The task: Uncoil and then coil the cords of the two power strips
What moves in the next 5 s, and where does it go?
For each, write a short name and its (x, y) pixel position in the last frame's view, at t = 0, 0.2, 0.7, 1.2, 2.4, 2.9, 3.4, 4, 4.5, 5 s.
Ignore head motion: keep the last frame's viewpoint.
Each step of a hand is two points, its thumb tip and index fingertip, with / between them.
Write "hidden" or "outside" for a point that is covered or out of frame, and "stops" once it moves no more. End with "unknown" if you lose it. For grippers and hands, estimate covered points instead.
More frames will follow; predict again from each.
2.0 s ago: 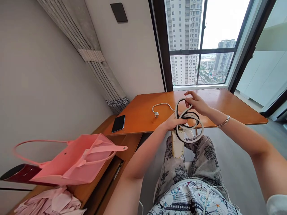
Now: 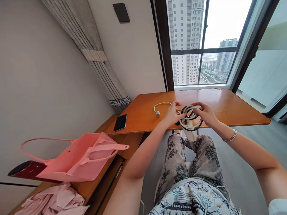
bundle of two power strips with black and white cords: (191, 123) (190, 124) (189, 126) (190, 127) (188, 126) (184, 126) (182, 129) (186, 129) (184, 125) (192, 118)
left hand: (186, 114)/(181, 107) (188, 113)/(186, 110) (193, 115)/(189, 118) (191, 114)/(190, 119) (191, 116)/(187, 115) (190, 108)/(188, 114) (193, 113)/(186, 116) (194, 111)/(192, 112) (187, 98)/(188, 97) (191, 94)/(193, 95)
right hand: (192, 111)/(191, 106) (192, 108)/(192, 105) (190, 108)/(191, 105) (191, 110)/(188, 105) (193, 112)/(193, 107) (184, 120)/(186, 103) (180, 126)/(186, 95) (185, 117)/(186, 100) (182, 118)/(187, 94) (183, 120)/(181, 116)

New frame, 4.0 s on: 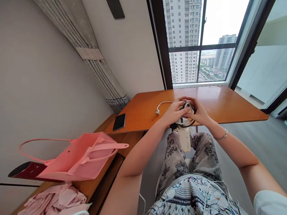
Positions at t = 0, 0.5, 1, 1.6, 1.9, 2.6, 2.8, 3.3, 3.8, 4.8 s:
bundle of two power strips with black and white cords: (185, 127) (182, 123) (190, 116) (194, 121) (195, 124) (189, 117) (186, 116) (182, 118) (174, 113) (173, 101)
left hand: (192, 108)/(191, 109) (185, 95)/(186, 94) (189, 92)/(191, 93) (176, 102)/(175, 106) (183, 110)/(180, 110) (185, 116)/(186, 111) (180, 118)/(181, 111) (179, 123)/(182, 117) (177, 117)/(171, 106) (179, 108)/(170, 89)
right hand: (183, 115)/(184, 97) (180, 116)/(185, 92) (181, 117)/(180, 114) (189, 109)/(182, 107) (191, 110)/(183, 107) unknown

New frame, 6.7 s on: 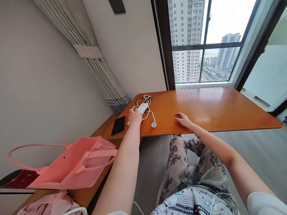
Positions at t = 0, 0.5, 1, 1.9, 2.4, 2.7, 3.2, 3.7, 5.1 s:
left hand: (142, 114)/(137, 109) (154, 111)/(150, 107) (144, 121)/(147, 115) (170, 116)/(169, 114) stops
right hand: (175, 118)/(173, 116) (183, 117)/(181, 114) (193, 117)/(191, 114) (194, 118)/(194, 116) (193, 117)/(194, 117) (193, 117)/(193, 117) (195, 116)/(194, 116) stops

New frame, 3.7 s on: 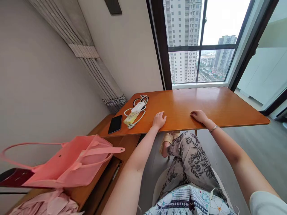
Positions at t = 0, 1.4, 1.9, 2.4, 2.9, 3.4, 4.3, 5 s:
bundle of two power strips with black and white cords: (136, 111) (136, 111) (136, 111) (136, 111) (136, 111) (137, 110) (140, 109) (149, 108)
left hand: (165, 117)/(165, 113) (164, 116)/(165, 115) (164, 116)/(165, 116) (164, 117)/(165, 118) (164, 117)/(166, 118) (140, 111)/(132, 106) (145, 118)/(135, 109) (152, 116)/(147, 107)

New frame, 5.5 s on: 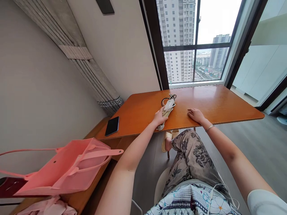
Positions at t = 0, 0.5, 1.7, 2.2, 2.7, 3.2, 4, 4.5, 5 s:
bundle of two power strips with black and white cords: (168, 108) (178, 113) (176, 113) (177, 112) (174, 113) (173, 112) (171, 113) (171, 113) (172, 110)
left hand: (167, 118)/(165, 107) (174, 123)/(175, 113) (167, 126)/(168, 126) (166, 123)/(168, 116) (184, 118)/(185, 111) (183, 111)/(183, 110) (178, 119)/(181, 118) (176, 120)/(180, 117) (172, 115)/(174, 113)
right hand: (188, 113)/(187, 110) (186, 113)/(182, 107) (187, 112)/(185, 104) (194, 105)/(194, 99) (190, 103)/(194, 106) (191, 99)/(191, 105) (191, 106)/(192, 105) (187, 112)/(187, 112) (186, 102)/(190, 102)

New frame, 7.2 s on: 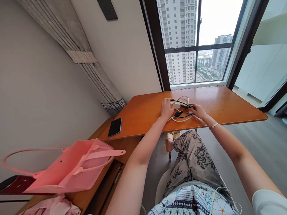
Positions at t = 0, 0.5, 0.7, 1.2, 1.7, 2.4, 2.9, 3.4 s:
left hand: (174, 103)/(174, 100) (179, 118)/(179, 119) (176, 114)/(176, 114) (179, 107)/(176, 107) (175, 104)/(172, 111) (172, 104)/(170, 111) (172, 107)/(169, 114) (166, 104)/(165, 112)
right hand: (188, 108)/(188, 105) (192, 101)/(193, 102) (190, 105)/(189, 105) (187, 109)/(185, 107) (196, 107)/(195, 103) (192, 102)/(189, 97) (191, 102)/(188, 102) (202, 104)/(202, 103)

